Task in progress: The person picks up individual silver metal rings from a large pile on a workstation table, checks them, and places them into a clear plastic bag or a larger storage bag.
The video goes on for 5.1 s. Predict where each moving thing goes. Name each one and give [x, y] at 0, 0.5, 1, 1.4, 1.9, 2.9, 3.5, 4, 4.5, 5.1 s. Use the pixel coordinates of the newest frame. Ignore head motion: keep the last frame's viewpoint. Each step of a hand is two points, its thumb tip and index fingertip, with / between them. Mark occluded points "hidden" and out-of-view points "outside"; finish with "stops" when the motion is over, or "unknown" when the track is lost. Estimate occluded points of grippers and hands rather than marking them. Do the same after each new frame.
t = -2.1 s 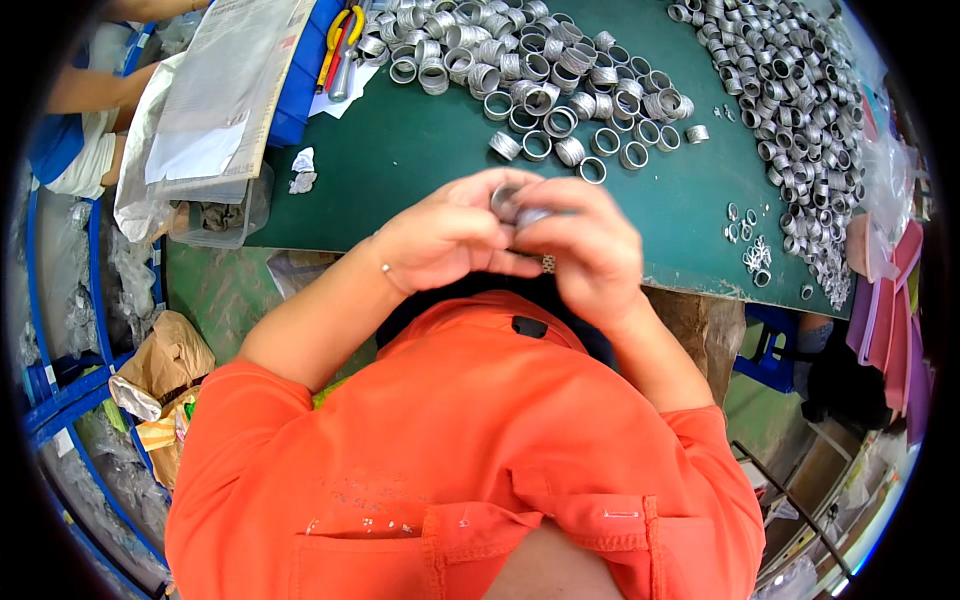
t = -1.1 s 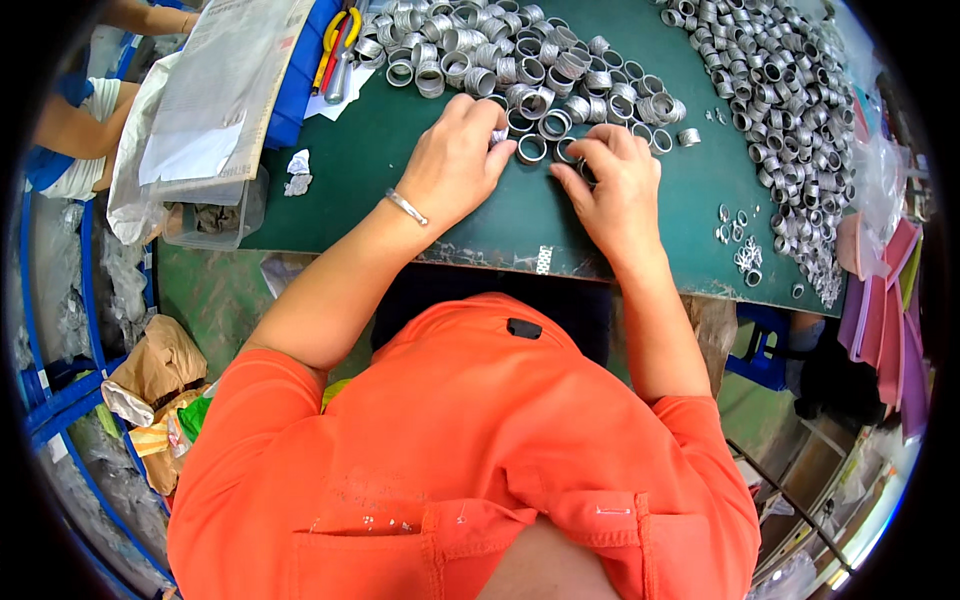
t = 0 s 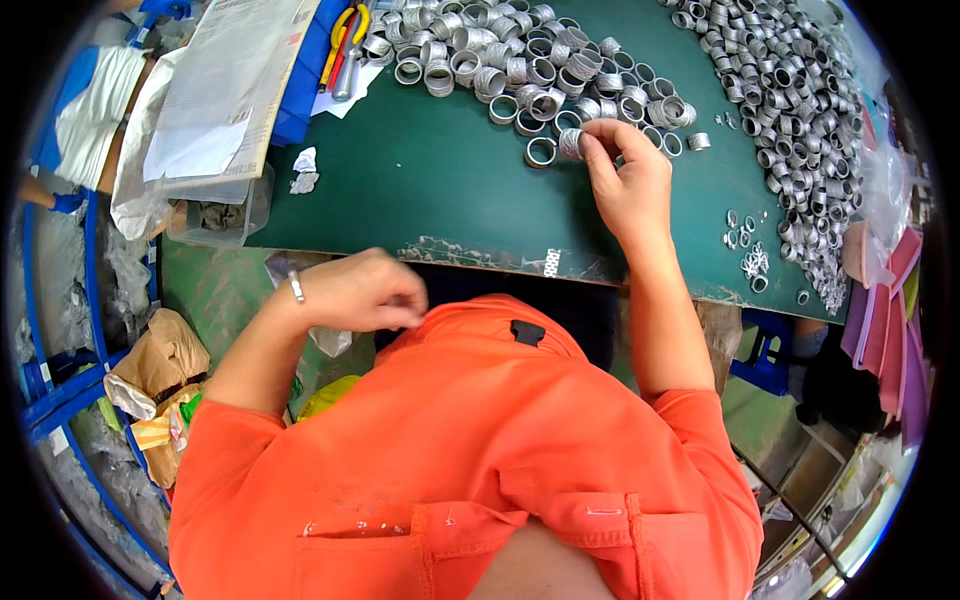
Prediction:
silver metal ring: [540, 151] [499, 210] hidden hidden hidden hidden hidden hidden hidden hidden
silver metal ring: [571, 144] [512, 222] hidden hidden hidden hidden hidden hidden hidden hidden
silver metal ring: hidden hidden [548, 107] [565, 134] [552, 137] hidden hidden hidden hidden hidden
silver metal ring: hidden hidden hidden hidden hidden [653, 155] [510, 214] hidden hidden hidden
silver metal ring: hidden hidden hidden hidden hidden [609, 173] [609, 173] [637, 167] [656, 187] [322, 282]
left hand: [415, 319]/[414, 301] [495, 173]/[522, 181] [355, 295]/[346, 266] [496, 177]/[494, 161] [508, 130]/[507, 125] [554, 200]/[563, 176] [502, 171]/[524, 187] [359, 309]/[351, 281] [616, 162]/[614, 156] [344, 288]/[338, 270]
right hand: [585, 139]/[588, 127] [535, 213]/[517, 209] [562, 100]/[561, 90] [575, 130]/[568, 117] [562, 138]/[554, 125] [646, 169]/[664, 152] [544, 224]/[545, 202] [630, 180]/[644, 175] [645, 202]/[668, 172] [540, 90]/[545, 69]

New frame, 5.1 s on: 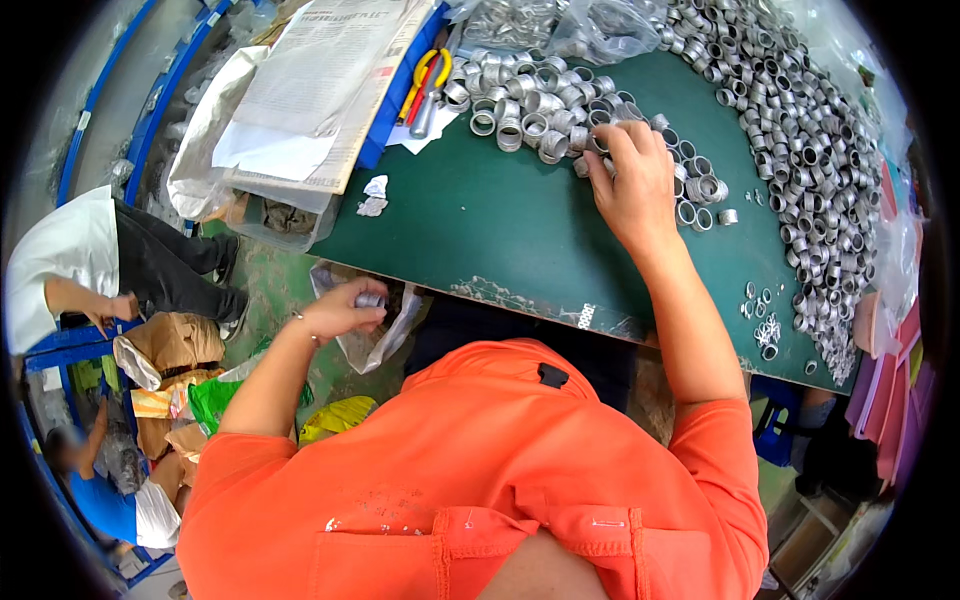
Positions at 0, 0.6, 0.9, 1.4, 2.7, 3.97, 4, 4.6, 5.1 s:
silver metal ring: hidden [585, 162] [583, 162] [370, 310] hidden hidden hidden hidden hidden
silver metal ring: hidden [536, 125] [534, 170] [358, 306] hidden hidden hidden hidden hidden
silver metal ring: hidden hidden hidden hidden hidden [547, 147] [549, 149] [558, 189] [452, 252]
left hand: [387, 311]/[383, 293] [536, 146]/[532, 134] [517, 158]/[534, 147] [375, 325]/[386, 304] [388, 343]/[385, 332] [372, 320]/[383, 313] [366, 321]/[374, 314] [479, 135]/[486, 112] [442, 250]/[463, 231]
right hand: [592, 159]/[599, 140] [593, 164]/[603, 140] [576, 186]/[592, 157] [570, 161]/[573, 137] [525, 218]/[530, 213] [541, 186]/[544, 165] [548, 177]/[551, 157] [564, 211]/[576, 179] [499, 223]/[496, 199]

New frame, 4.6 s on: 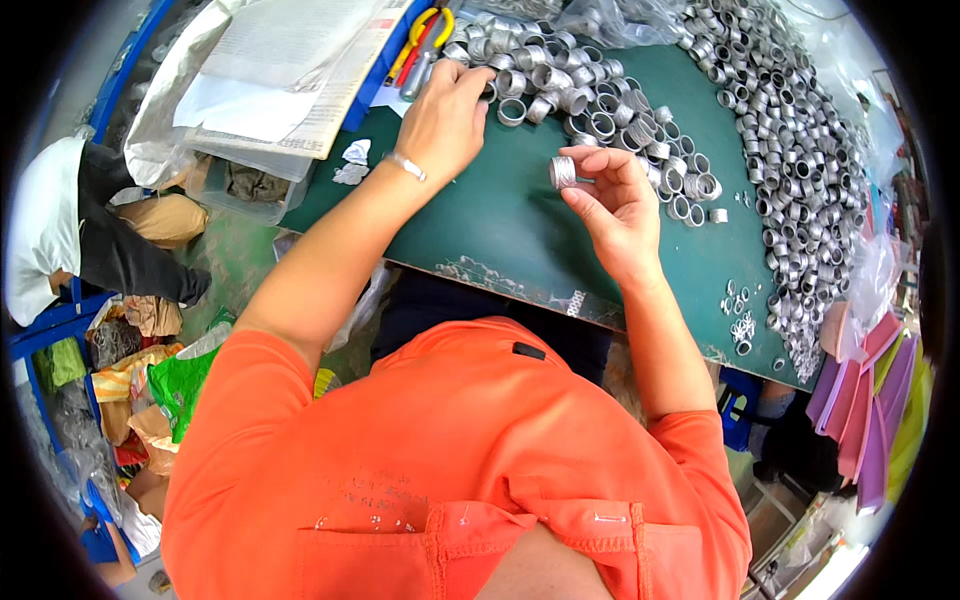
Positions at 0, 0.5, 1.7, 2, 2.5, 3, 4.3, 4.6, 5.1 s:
silver metal ring: [562, 171] [447, 231] hidden hidden hidden hidden hidden hidden hidden
silver metal ring: [511, 111] [511, 111] [462, 240] [331, 274] hidden hidden hidden hidden hidden
silver metal ring: hidden [585, 145] [585, 145] [579, 141] [598, 182] [467, 256] hidden hidden hidden
left hand: [476, 102]/[487, 79] [435, 227]/[456, 207] [448, 208]/[467, 219] [339, 279]/[341, 266] [515, 106]/[498, 84] [455, 225]/[473, 238] [565, 150]/[560, 149] [394, 235]/[410, 232] [381, 258]/[380, 259]
right hand: [564, 194]/[582, 163] [499, 202]/[500, 176] [530, 211]/[522, 195] [594, 150]/[590, 134] [600, 175]/[593, 164] [550, 208]/[540, 189] [577, 179]/[583, 169] [454, 233]/[439, 197] [454, 202]/[437, 175]

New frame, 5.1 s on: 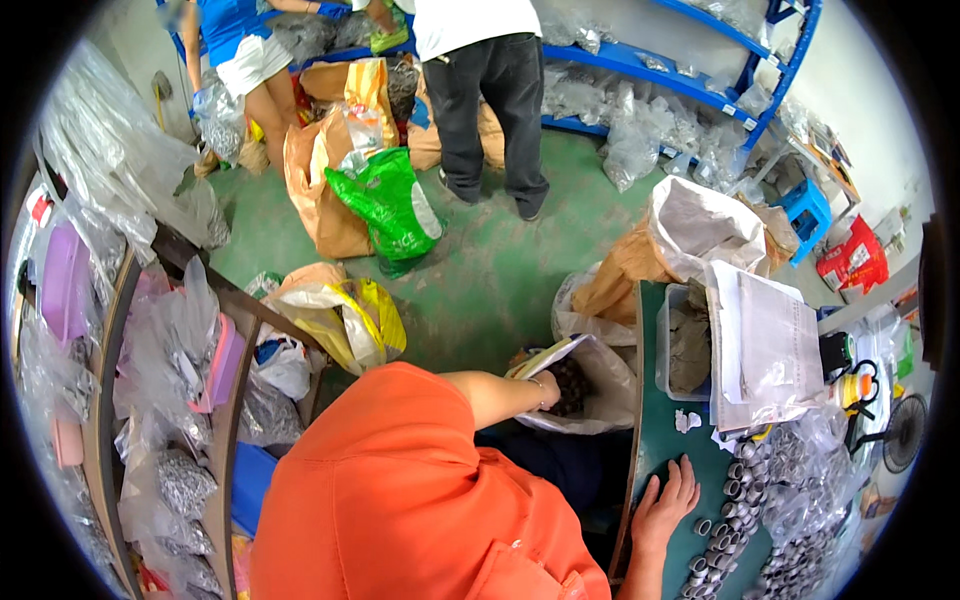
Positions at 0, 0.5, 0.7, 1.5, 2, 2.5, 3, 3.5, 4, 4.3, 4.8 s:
silver metal ring: [702, 526] hidden hidden hidden [681, 546] [679, 559] [657, 494] hidden hidden hidden hidden
silver metal ring: hidden hidden hidden hidden [733, 485] [701, 512] [641, 480] hidden hidden hidden hidden
silver metal ring: hidden hidden hidden hidden hidden hidden hidden hidden [695, 580] [662, 534] [657, 539]
left hand: [550, 402]/[545, 399] [557, 400]/[559, 387] [561, 385]/[563, 370] [469, 322]/[472, 322] [656, 452]/[668, 447] [705, 505]/[702, 502] [657, 471]/[646, 478] [567, 448]/[577, 441] [682, 572]/[711, 570] [689, 524]/[677, 536] [680, 531]/[666, 546]
right hand: [658, 481]/[675, 465] [698, 503]/[714, 491] [695, 511]/[710, 501] [690, 519]/[707, 510] [664, 545]/[681, 540] [659, 558]/[676, 559] [679, 560]/[696, 557] [700, 558]/[720, 561] [690, 575]/[690, 576] [664, 559]/[680, 556] [686, 576]/[699, 567]

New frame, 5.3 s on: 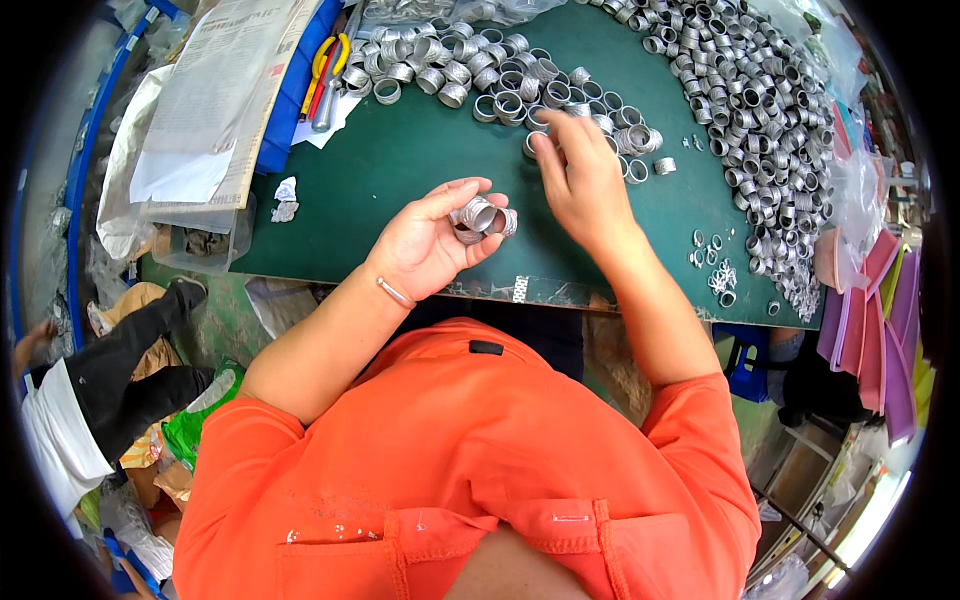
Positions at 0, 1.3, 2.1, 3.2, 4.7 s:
silver metal ring: hidden hidden [610, 197] [573, 206] [466, 276]
left hand: [458, 181]/[484, 181] [341, 297]/[335, 286] [464, 214]/[470, 187] [309, 327]/[312, 315] [463, 235]/[498, 246]
right hand: [526, 153]/[538, 132] [574, 160]/[593, 137] [625, 214]/[637, 177] [584, 206]/[586, 186] [510, 215]/[497, 178]

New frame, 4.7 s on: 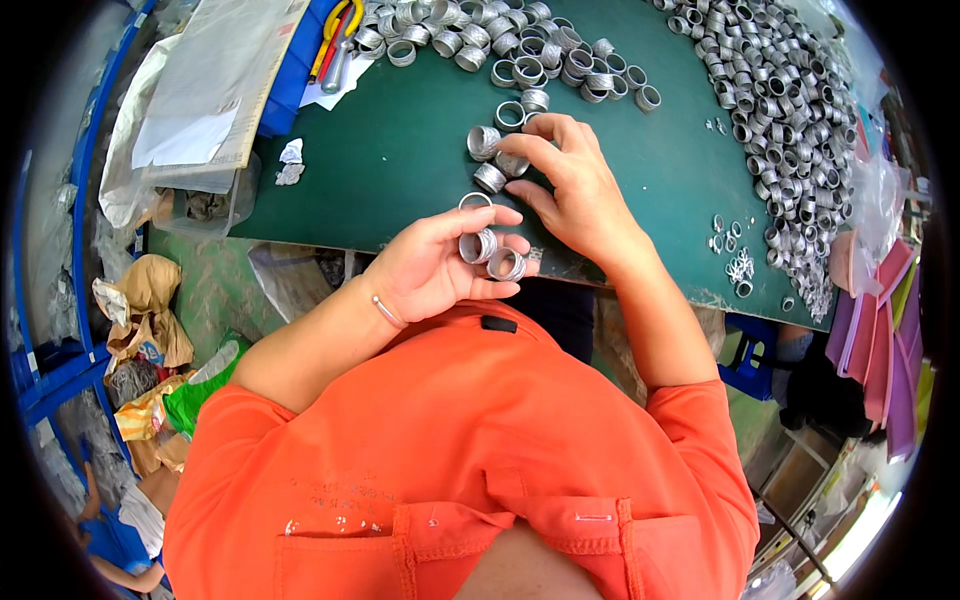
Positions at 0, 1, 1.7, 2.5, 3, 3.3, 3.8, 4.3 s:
silver metal ring: [477, 246] [293, 306] hidden hidden hidden hidden hidden hidden
silver metal ring: [483, 142] [483, 142] [483, 142] [357, 213] [424, 183] [427, 171] [444, 167] [393, 176]
left hand: [475, 203]/[511, 216] [283, 279]/[306, 275] [419, 225]/[409, 194] [386, 213]/[388, 202] [460, 190]/[457, 182] [457, 171]/[456, 162] [448, 154]/[459, 142] [399, 114]/[437, 109]
right hand: [525, 184]/[513, 144] [301, 311]/[314, 281] [520, 161]/[523, 124] [510, 134]/[547, 92] [500, 118]/[532, 73] [486, 105]/[496, 67] [486, 142]/[498, 110] [367, 195]/[384, 147]

